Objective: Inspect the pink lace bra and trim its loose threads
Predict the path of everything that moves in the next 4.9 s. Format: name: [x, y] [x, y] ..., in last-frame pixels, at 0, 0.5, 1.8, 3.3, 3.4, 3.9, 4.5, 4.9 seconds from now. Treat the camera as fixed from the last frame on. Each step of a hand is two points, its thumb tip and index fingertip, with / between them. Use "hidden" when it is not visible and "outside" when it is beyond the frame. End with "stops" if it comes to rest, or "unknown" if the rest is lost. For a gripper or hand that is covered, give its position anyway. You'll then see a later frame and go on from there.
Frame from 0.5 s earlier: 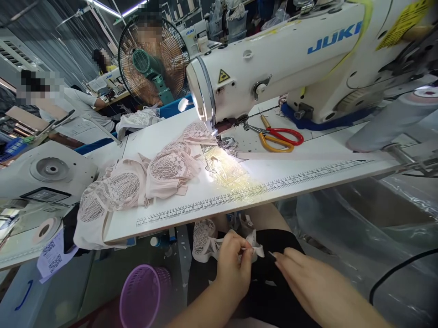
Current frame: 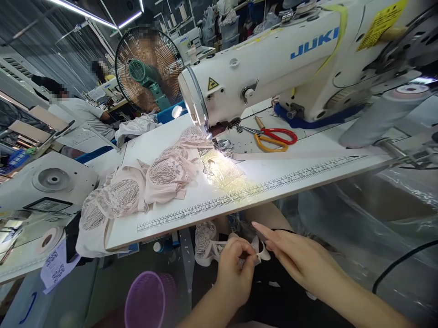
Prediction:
small gray razor blade: hidden hidden [272, 253] [256, 247] [261, 239] [254, 238] [270, 223] [258, 224]
right hand: [274, 242]/[252, 228] [265, 251]/[267, 262] [262, 254]/[266, 264] [265, 262]/[251, 257] [267, 256]/[256, 253] [262, 250]/[263, 264] [268, 239]/[272, 249] [261, 236]/[265, 248]

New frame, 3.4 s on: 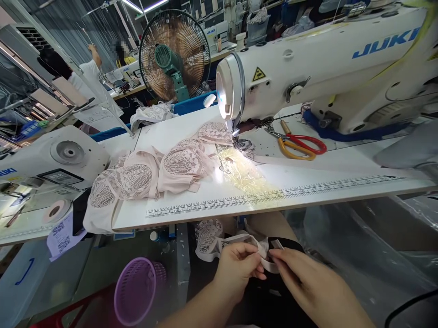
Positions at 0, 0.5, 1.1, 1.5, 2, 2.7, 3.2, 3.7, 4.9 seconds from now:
small gray razor blade: [276, 244] [267, 241] [288, 229] [274, 229] [270, 242] [287, 203] [297, 179] stops
left hand: [266, 253]/[262, 256] [274, 257]/[263, 259] [270, 254]/[261, 258] [273, 257]/[262, 261] [276, 259]/[264, 262] [272, 256]/[258, 257] [265, 251]/[256, 255] [267, 256]/[261, 253] [272, 260]/[270, 270]
right hand: [284, 261]/[270, 257] [276, 254]/[275, 269] [285, 245]/[288, 256] [278, 241]/[280, 253] [277, 255]/[271, 264] [288, 197]/[263, 184] [292, 179]/[300, 172] [272, 261]/[265, 265] [271, 258]/[276, 271]

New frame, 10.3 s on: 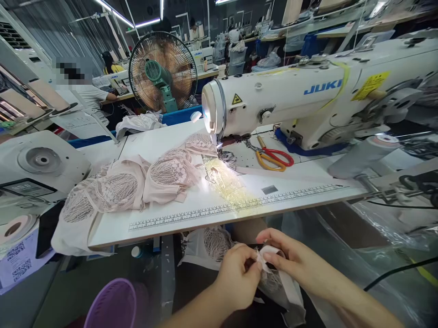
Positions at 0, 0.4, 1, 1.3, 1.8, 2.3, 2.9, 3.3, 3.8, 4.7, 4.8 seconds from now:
left hand: [258, 267]/[260, 270] [256, 257]/[257, 261] [257, 264]/[259, 270] [259, 267]/[258, 270] [262, 268]/[261, 270] [258, 264]/[257, 262] [258, 264]/[255, 264] [259, 258]/[258, 261] [263, 260]/[258, 257] [273, 266]/[258, 269] [270, 269]/[258, 271]
right hand: [263, 250]/[257, 243] [275, 260]/[268, 259] [267, 258]/[271, 270] [267, 257]/[276, 274] [270, 258]/[276, 273] [274, 255]/[261, 256] [269, 255]/[269, 269] [271, 257]/[272, 270] [269, 253]/[269, 269] [283, 265]/[274, 274] [278, 263]/[276, 277]

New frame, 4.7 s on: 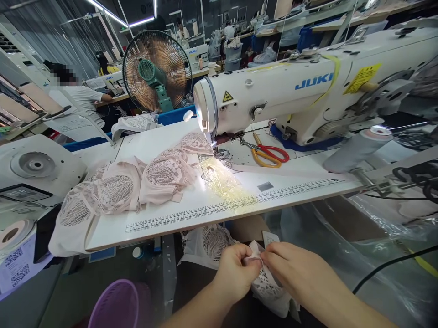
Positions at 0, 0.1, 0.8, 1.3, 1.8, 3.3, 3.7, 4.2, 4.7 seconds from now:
left hand: [269, 263]/[254, 266] [266, 266]/[255, 268] [266, 267]/[258, 269] [264, 268]/[259, 269] [273, 271]/[264, 271] [262, 275]/[263, 278] [263, 278]/[262, 280] [258, 273]/[258, 269] [266, 271]/[260, 275]
right hand: [279, 261]/[271, 270] [274, 260]/[273, 273] [271, 260]/[268, 271] [274, 266]/[278, 270] [279, 258]/[285, 267] [269, 264]/[267, 278] [266, 265]/[268, 279] [266, 262]/[270, 276] [258, 259]/[264, 272]

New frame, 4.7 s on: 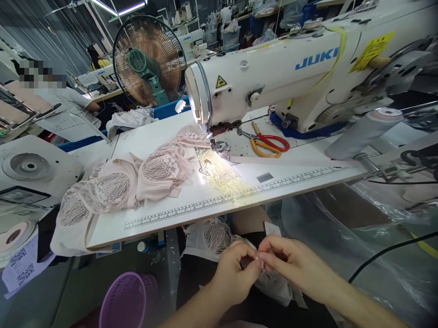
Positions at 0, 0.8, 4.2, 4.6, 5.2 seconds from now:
pink lace bra: [222, 241] [246, 253] [245, 249] [246, 249] [221, 235]
brown-handled thread tool: hidden hidden hidden [292, 263] [261, 247]
left hand: [265, 263]/[260, 266] [257, 249]/[246, 254] [251, 250]/[242, 257] [249, 248]/[242, 255] [248, 253]/[248, 261]
right hand: [257, 251]/[263, 264] [273, 233]/[263, 235] unknown

